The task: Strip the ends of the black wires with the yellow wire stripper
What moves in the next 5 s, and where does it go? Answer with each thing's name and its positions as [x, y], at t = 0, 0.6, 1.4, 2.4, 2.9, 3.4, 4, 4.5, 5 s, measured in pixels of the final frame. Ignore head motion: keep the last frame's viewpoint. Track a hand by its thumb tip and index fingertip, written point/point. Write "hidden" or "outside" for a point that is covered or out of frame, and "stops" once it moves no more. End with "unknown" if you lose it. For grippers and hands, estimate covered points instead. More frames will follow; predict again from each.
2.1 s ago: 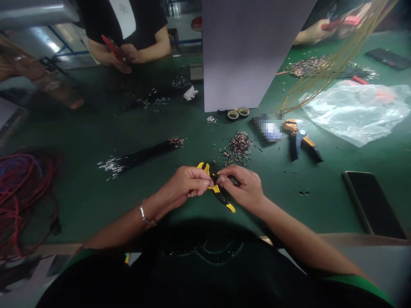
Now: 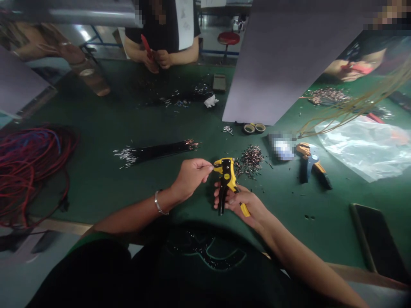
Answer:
yellow and black wire stripper: [228, 179] [225, 171] [224, 172] [223, 179] stops
short black wire: [214, 166] [212, 168] [216, 174] [207, 179] [208, 179] [215, 176] stops
left hand: [213, 167]/[214, 171] [211, 169]/[215, 175] [214, 175]/[219, 179] [218, 183]/[219, 187] [219, 183]/[222, 187] [213, 177]/[215, 183] [211, 177]/[206, 184] stops
right hand: [231, 202]/[220, 186] [225, 194]/[216, 176] [223, 189]/[220, 178] [227, 193]/[226, 180] [227, 193]/[227, 181] [226, 193]/[224, 189] [227, 194]/[228, 190] stops

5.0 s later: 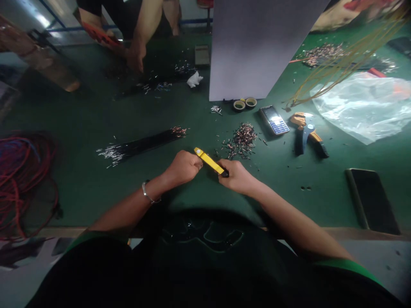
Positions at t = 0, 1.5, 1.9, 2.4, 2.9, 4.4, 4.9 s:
yellow and black wire stripper: [211, 163] [209, 170] [215, 182] [215, 182] [215, 182] [210, 174] [221, 164]
short black wire: [202, 163] [196, 158] [209, 168] [213, 170] [216, 170] hidden hidden
left hand: [199, 167]/[192, 173] [197, 160]/[194, 165] [200, 167]/[200, 177] [204, 174]/[203, 185] [210, 176]/[213, 184] [193, 161]/[196, 170] [188, 156]/[193, 162]
right hand: [222, 177]/[220, 175] [212, 179]/[214, 168] [215, 173]/[213, 168] [219, 173]/[216, 170] [223, 171]/[219, 172] [215, 183]/[217, 176] [229, 186]/[210, 169]

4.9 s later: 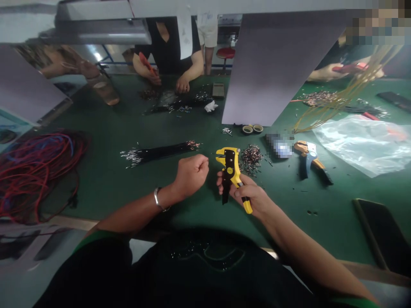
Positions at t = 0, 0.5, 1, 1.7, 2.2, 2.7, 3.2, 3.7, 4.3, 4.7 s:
yellow and black wire stripper: [231, 173] [232, 174] [232, 173] [230, 174] [228, 174] [227, 175] [224, 178] [224, 177] stops
short black wire: hidden [213, 169] [215, 171] [217, 173] [217, 175] [217, 177] hidden hidden hidden [214, 173]
left hand: [203, 162]/[207, 168] [207, 170]/[210, 176] [207, 171]/[212, 177] [210, 174]/[214, 181] [213, 178]/[213, 186] [211, 178]/[213, 188] [214, 179]/[208, 192] [214, 179]/[210, 191] [213, 181]/[207, 192] [209, 174]/[213, 180]
right hand: [237, 194]/[221, 176] [231, 194]/[222, 174] [225, 196]/[220, 174] [224, 198]/[221, 181] [224, 195]/[221, 186] [226, 193]/[223, 181] [228, 193]/[227, 177] [229, 192]/[227, 178] [231, 191]/[228, 180] [227, 192]/[225, 187]

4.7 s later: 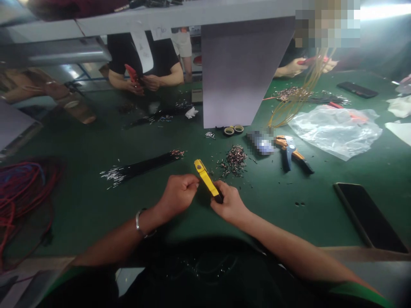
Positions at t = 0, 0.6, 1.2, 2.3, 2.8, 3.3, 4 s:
yellow and black wire stripper: [209, 182] [208, 180] [216, 178] [209, 189] [206, 208] stops
short black wire: [198, 182] [196, 175] hidden hidden [205, 199] [191, 193] [192, 189]
left hand: [194, 184]/[199, 190] [192, 181]/[198, 182] [177, 173]/[181, 175] [200, 178]/[201, 184] [194, 200]/[194, 204] [186, 200]/[187, 202] [188, 194]/[191, 193]
right hand: [214, 200]/[212, 195] [212, 200]/[208, 192] [217, 192]/[216, 186] [209, 199]/[215, 195] [210, 202]/[209, 198] [193, 196]/[194, 192] [194, 189]/[196, 188]

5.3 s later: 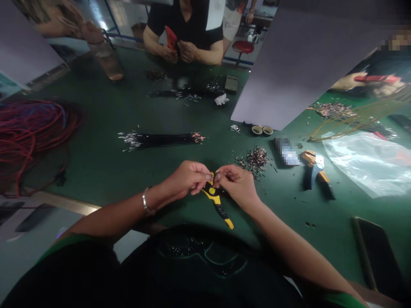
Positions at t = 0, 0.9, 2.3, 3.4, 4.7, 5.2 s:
yellow and black wire stripper: [215, 197] [215, 197] [230, 172] [225, 168] [211, 174] [210, 175]
short black wire: [213, 177] [214, 178] [201, 160] [204, 166] hidden hidden
left hand: [211, 178]/[210, 182] [213, 180]/[210, 182] [201, 161]/[199, 164] [201, 167]/[205, 171] [203, 174]/[194, 183] [208, 176]/[201, 183]
right hand: [217, 177]/[216, 176] [219, 176]/[218, 179] [239, 171]/[227, 171] [229, 199]/[214, 174] [218, 193]/[221, 167] [219, 194]/[223, 169]

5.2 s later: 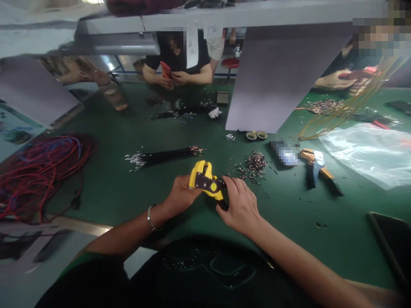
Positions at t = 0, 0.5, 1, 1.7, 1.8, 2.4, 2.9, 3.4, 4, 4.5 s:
yellow and black wire stripper: [210, 185] [210, 187] [210, 187] [211, 187] [210, 186] [239, 173] [250, 167] [254, 162] [256, 163] [250, 164]
left hand: [207, 185]/[201, 193] [207, 187]/[200, 196] [209, 188]/[201, 196] [211, 191]/[203, 195] [211, 191]/[203, 194] [217, 184]/[216, 187] [220, 193]/[218, 193] [216, 181]/[214, 182] [216, 184]/[221, 190] [218, 186]/[219, 190]
right hand: [221, 202]/[221, 177] [222, 203]/[220, 186] [224, 203]/[220, 186] [221, 203]/[220, 188] [218, 202]/[219, 187] [233, 199]/[228, 181] [245, 195]/[231, 178] [250, 189]/[239, 173] [250, 189]/[238, 173] [251, 194]/[236, 178]

